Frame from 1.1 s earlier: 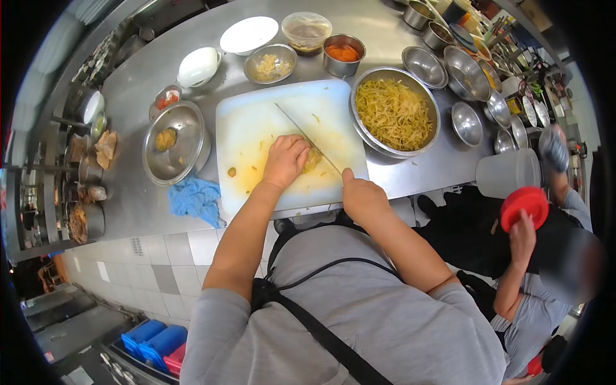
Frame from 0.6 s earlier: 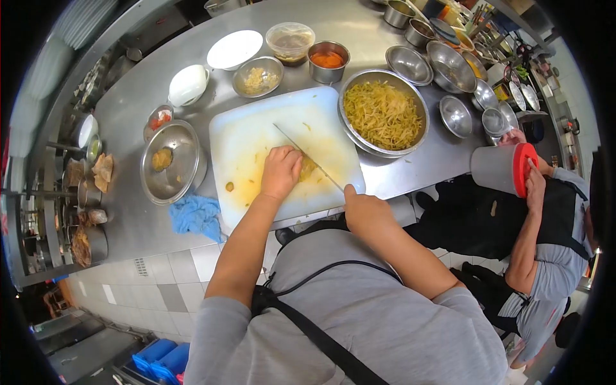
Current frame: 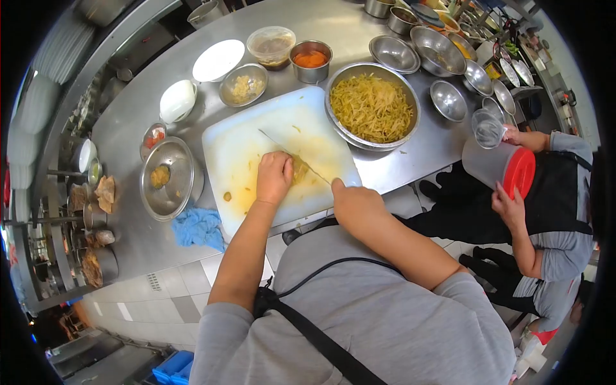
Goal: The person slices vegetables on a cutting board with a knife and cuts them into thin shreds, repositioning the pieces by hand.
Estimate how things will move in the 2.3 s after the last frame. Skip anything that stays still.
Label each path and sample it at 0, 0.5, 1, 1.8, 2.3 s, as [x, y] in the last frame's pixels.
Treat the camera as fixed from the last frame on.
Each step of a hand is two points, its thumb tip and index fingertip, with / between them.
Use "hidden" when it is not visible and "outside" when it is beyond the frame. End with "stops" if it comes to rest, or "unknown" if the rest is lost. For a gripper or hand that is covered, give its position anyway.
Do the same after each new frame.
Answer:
steel kitchen knife: [300, 161] [295, 158] [298, 161] [294, 161] [285, 155]
right hand: [342, 199]/[343, 192] [338, 194]/[338, 189] [342, 197]/[341, 190] [338, 198]/[338, 193] [331, 192]/[332, 185]

